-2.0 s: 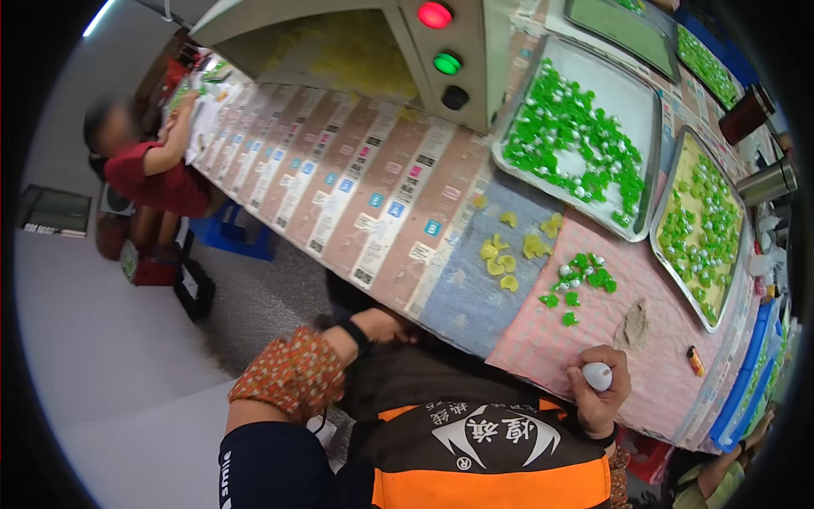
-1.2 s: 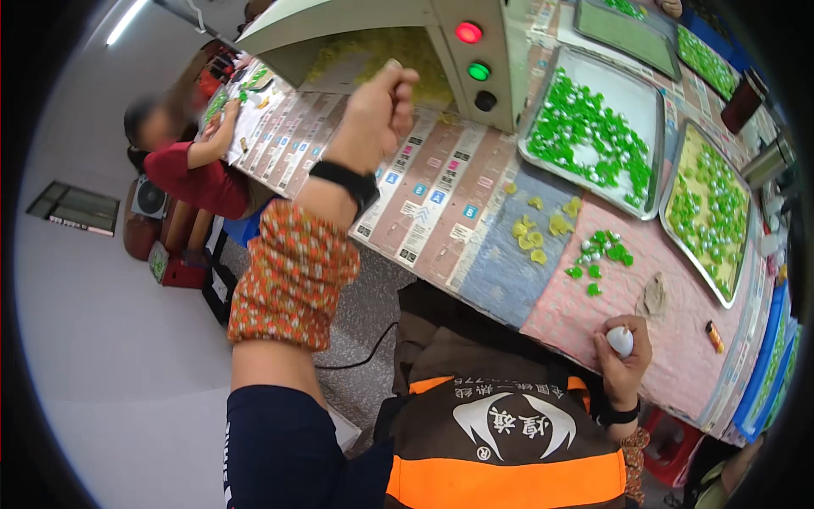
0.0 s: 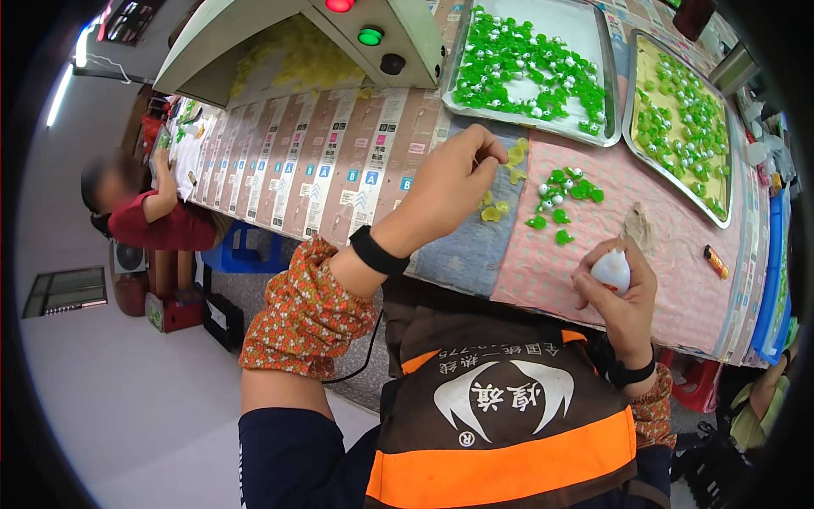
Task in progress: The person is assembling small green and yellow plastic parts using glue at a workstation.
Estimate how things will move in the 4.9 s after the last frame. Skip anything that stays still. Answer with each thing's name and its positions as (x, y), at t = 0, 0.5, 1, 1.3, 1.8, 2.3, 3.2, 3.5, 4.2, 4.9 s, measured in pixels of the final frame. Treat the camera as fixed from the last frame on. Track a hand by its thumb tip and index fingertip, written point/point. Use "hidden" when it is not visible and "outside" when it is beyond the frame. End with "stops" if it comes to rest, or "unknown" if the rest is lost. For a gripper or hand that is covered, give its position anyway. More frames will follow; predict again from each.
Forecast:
white glue bottle: (610, 271) (599, 269) (577, 267) (582, 270) (579, 277) (594, 292) (555, 282) (564, 271) (570, 263) (569, 261)
yellow plastic shell: hidden hidden hidden (542, 279) (538, 281) (506, 307) (526, 273) (530, 269) (525, 263) (521, 273)
left hand: (492, 164)/(497, 156) (506, 225)/(511, 215) (526, 271)/(536, 256) (538, 300)/(548, 272) (530, 296)/(537, 265) (504, 283)/(515, 268) (496, 244)/(526, 233) (523, 279)/(529, 247) (525, 276)/(531, 249) (517, 286)/(531, 260)
right hand: (580, 276)/(594, 261) (567, 275)/(582, 259) (545, 270)/(563, 252) (548, 274)/(563, 262) (546, 278)/(560, 268) (573, 304)/(584, 267) (525, 287)/(546, 267) (532, 273)/(555, 258) (533, 264)/(557, 248) (534, 266)/(554, 250)

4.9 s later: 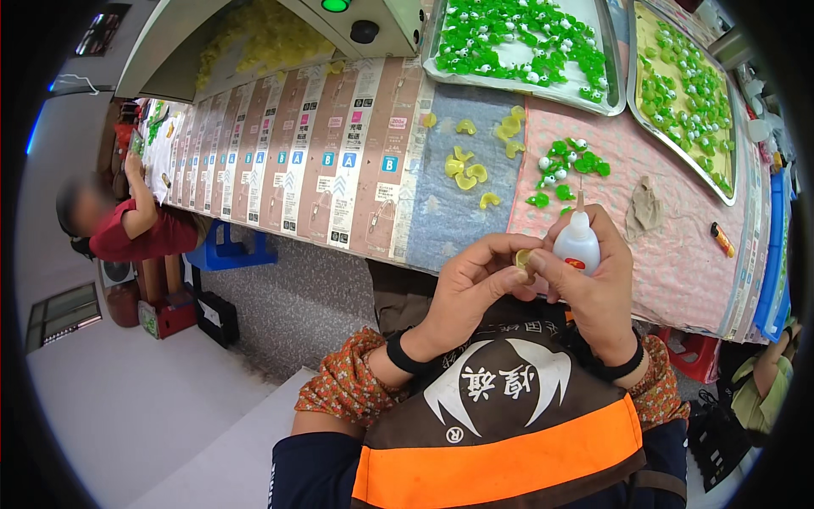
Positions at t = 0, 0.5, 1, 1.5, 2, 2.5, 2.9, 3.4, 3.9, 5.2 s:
white glue bottle: (576, 246) (603, 308) (588, 327) (582, 326) (591, 321) (590, 324) (582, 320) (577, 325) (563, 319) (563, 318)
yellow plastic shell: (523, 260) (510, 265) (514, 275) (513, 279) (515, 273) (507, 266) (511, 270) (493, 254) (491, 253) (499, 258)
left hand: (519, 274)/(533, 243) (500, 279)/(514, 248) (503, 290)/(523, 256) (503, 291)/(522, 264) (503, 277)/(523, 263) (503, 277)/(510, 250) (507, 284)/(513, 251) (473, 263)/(504, 235) (469, 261)/(504, 234) (493, 271)/(501, 238)
right hand: (538, 252)/(558, 232) (580, 327)/(595, 273) (564, 337)/(581, 308) (559, 334)/(575, 304) (568, 326)/(586, 293) (567, 331)/(586, 301) (561, 324)/(576, 295) (552, 333)/(575, 297) (537, 327)/(559, 295) (539, 326)/(560, 290)

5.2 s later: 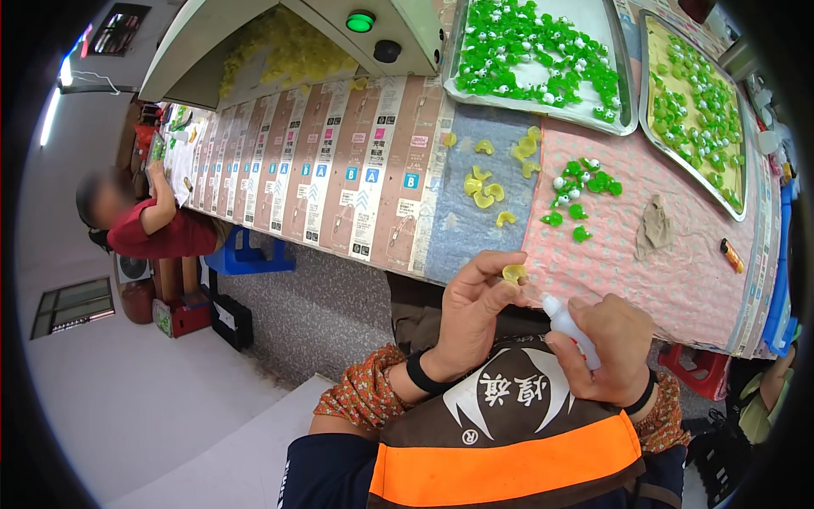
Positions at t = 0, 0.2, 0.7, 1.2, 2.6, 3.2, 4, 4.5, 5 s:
white glue bottle: (572, 332) (602, 316) (708, 229) (695, 237) stops
yellow plastic shell: (514, 274) (515, 272) (530, 279) (530, 280) (529, 294) (530, 305) stops
green plastic figure with white face: (581, 234) (581, 234) (581, 234) (581, 234) (537, 302) (530, 306) stops
left hand: (508, 285)/(516, 254) (509, 282)/(519, 256) (513, 281)/(538, 262) (514, 282)/(538, 261) (523, 309)/(533, 272) (531, 325)/(536, 287) (527, 318)/(536, 292) (528, 319)/(542, 291) (525, 310)/(536, 295)
right hand: (550, 340)/(570, 306) (580, 322)/(607, 286) (704, 236)/(717, 208) (730, 258)/(745, 249) (552, 318)/(560, 300) (547, 321)/(549, 315) stops

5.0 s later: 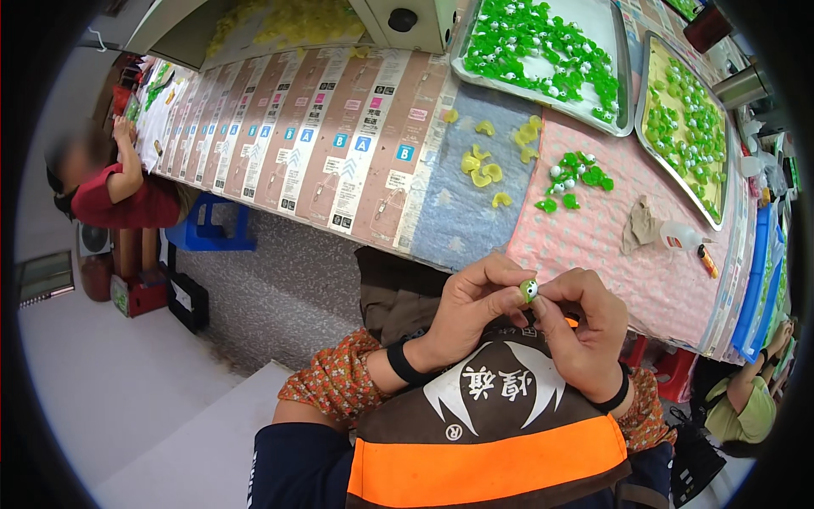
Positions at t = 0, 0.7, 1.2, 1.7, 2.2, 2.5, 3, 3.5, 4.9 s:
right hand: (543, 299)/(546, 299) (542, 290)/(548, 286) (541, 299)/(547, 297) (539, 300)/(547, 299) (540, 302)/(545, 298) (542, 305)/(546, 301) (539, 298)/(542, 290) (538, 290)/(543, 283) (529, 298)/(533, 285)

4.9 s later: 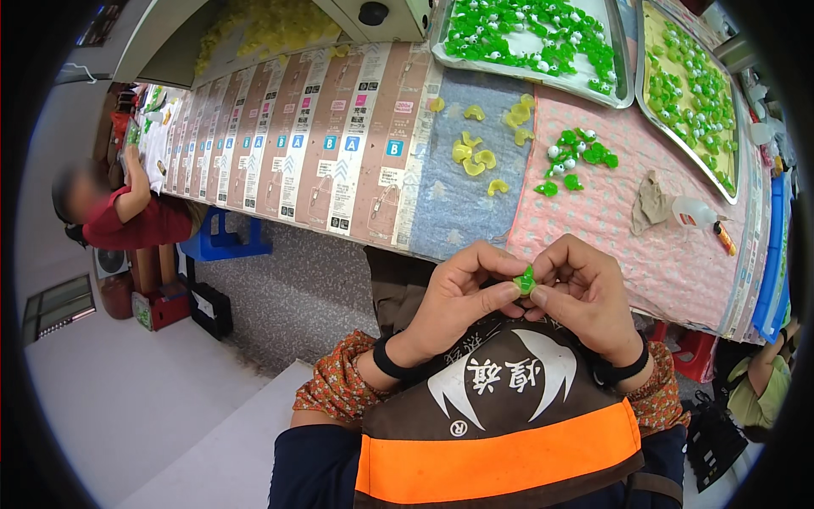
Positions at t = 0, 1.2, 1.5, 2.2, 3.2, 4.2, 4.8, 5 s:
yellow plastic shell: (523, 285) (523, 295) (523, 294) (524, 296) (514, 287) (510, 270) stops
left hand: (513, 291)/(519, 267) (507, 294)/(520, 283) (509, 294)/(520, 282) (512, 298)/(514, 275) (505, 292)/(511, 272) (496, 264)/(502, 252) (509, 290)/(505, 255) (510, 289)/(506, 256)
right hand: (534, 289)/(537, 275) (528, 303)/(541, 290) (530, 302)/(541, 290) (531, 304)/(542, 294) (529, 299)/(535, 289) (530, 285)/(531, 271) stops

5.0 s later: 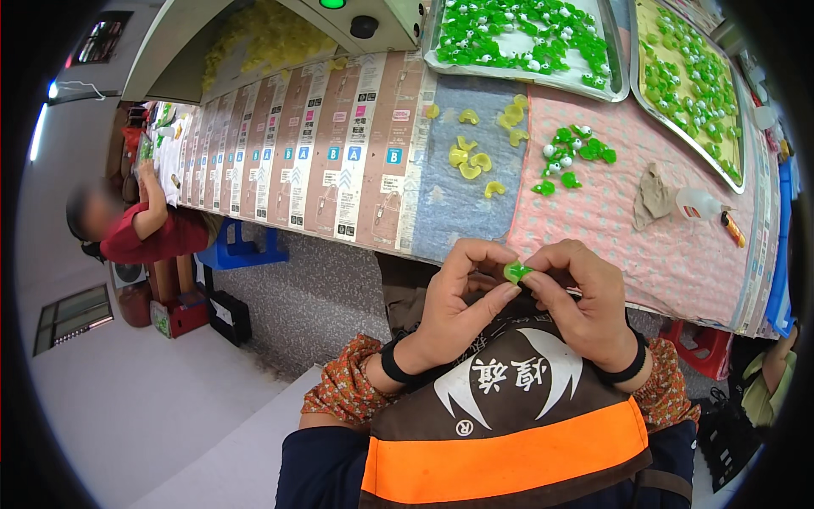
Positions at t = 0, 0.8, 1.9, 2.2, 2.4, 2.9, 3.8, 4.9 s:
white glue bottle: (698, 204) (698, 204) (698, 204) (697, 207) (698, 208) (644, 240) (588, 253) (599, 257)
yellow plastic shell: (466, 144) (466, 144) (466, 144) (466, 144) (487, 162) (555, 226) (551, 259) hidden
left hand: (510, 290)/(506, 257) (513, 288)/(514, 265) (417, 181)/(424, 183) (453, 153)/(461, 138) (462, 144)/(460, 137) (535, 241)/(547, 228) (527, 258)/(541, 244) (464, 165)/(471, 146)
right hand: (534, 278)/(534, 267) (542, 283)/(545, 274) (738, 194)/(736, 179) (692, 221)/(695, 193) (691, 218)/(695, 197) (607, 247)/(622, 222) (548, 266)/(565, 250) (561, 263)/(575, 252)

